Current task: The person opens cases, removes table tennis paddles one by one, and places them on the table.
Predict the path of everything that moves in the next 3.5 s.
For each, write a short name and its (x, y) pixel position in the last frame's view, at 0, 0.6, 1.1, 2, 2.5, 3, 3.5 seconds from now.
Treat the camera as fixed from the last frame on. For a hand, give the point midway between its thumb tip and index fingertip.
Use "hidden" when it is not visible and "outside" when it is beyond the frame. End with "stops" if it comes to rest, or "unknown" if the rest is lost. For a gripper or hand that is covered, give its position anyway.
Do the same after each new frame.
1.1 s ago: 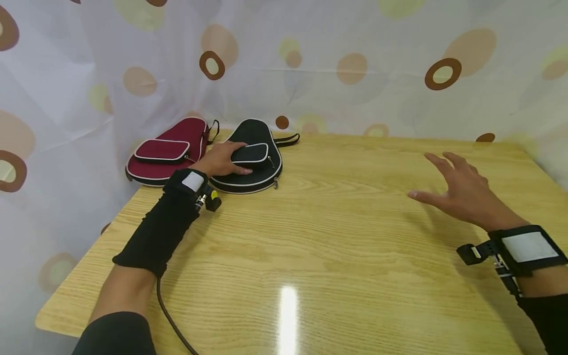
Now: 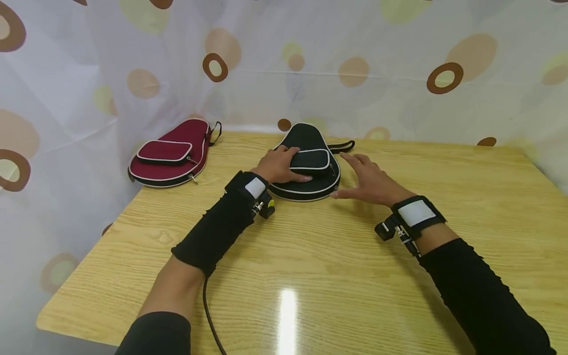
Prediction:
black paddle case with white piping: (307, 162) (328, 164) (339, 164) (337, 164) (340, 165) (346, 170) (349, 177)
left hand: (309, 164) (332, 166) (342, 167) (333, 168) (328, 166) (319, 164) (315, 164)
right hand: (342, 173) (344, 172) (353, 174) (356, 176) (358, 177) (358, 180) (359, 193)

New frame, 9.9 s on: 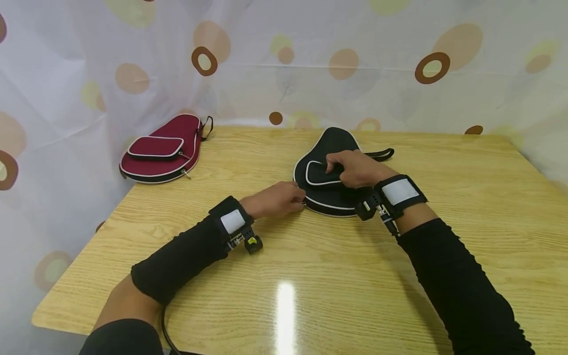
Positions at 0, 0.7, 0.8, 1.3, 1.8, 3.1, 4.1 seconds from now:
right hand: (343, 174) (330, 168) (325, 165) (316, 172) (322, 177) (351, 190) (346, 170)

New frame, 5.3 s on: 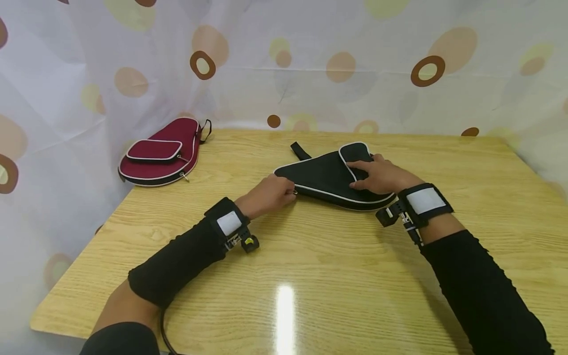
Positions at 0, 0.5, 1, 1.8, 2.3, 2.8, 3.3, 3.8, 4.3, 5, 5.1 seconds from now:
black paddle case with white piping: (340, 178) (344, 177) (348, 173) (348, 165) (345, 166) (340, 167) (337, 169) stops
left hand: (296, 195) (288, 198) (300, 207) (314, 215) (316, 217) (313, 211) (310, 204) (312, 204) (317, 210) (325, 204) (325, 204)
right hand: (353, 174) (360, 172) (358, 163) (330, 179) (330, 179) (332, 181) (333, 183) stops

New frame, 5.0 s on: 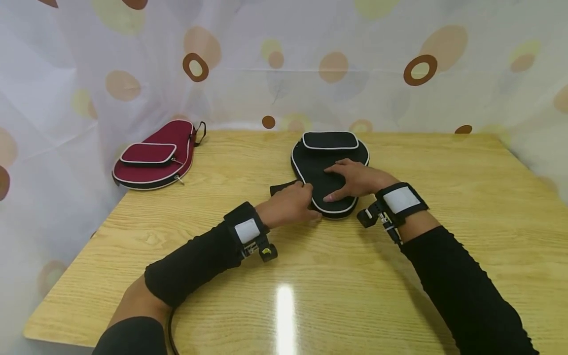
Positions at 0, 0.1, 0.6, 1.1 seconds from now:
left hand: (320, 205) (320, 205) (335, 191) (340, 181)
right hand: (330, 184) (330, 184) (362, 160) (355, 149)

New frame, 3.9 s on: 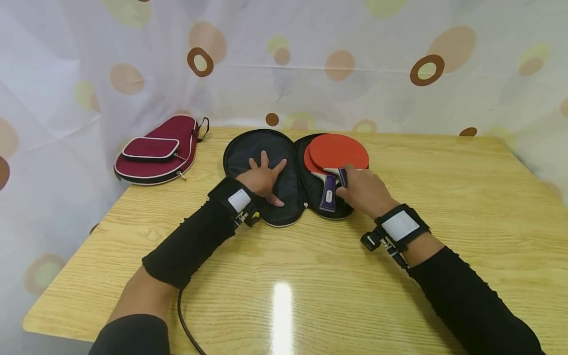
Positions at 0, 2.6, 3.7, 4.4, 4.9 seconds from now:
red table tennis paddle with purple handle: (340, 156) hidden hidden hidden (496, 155)

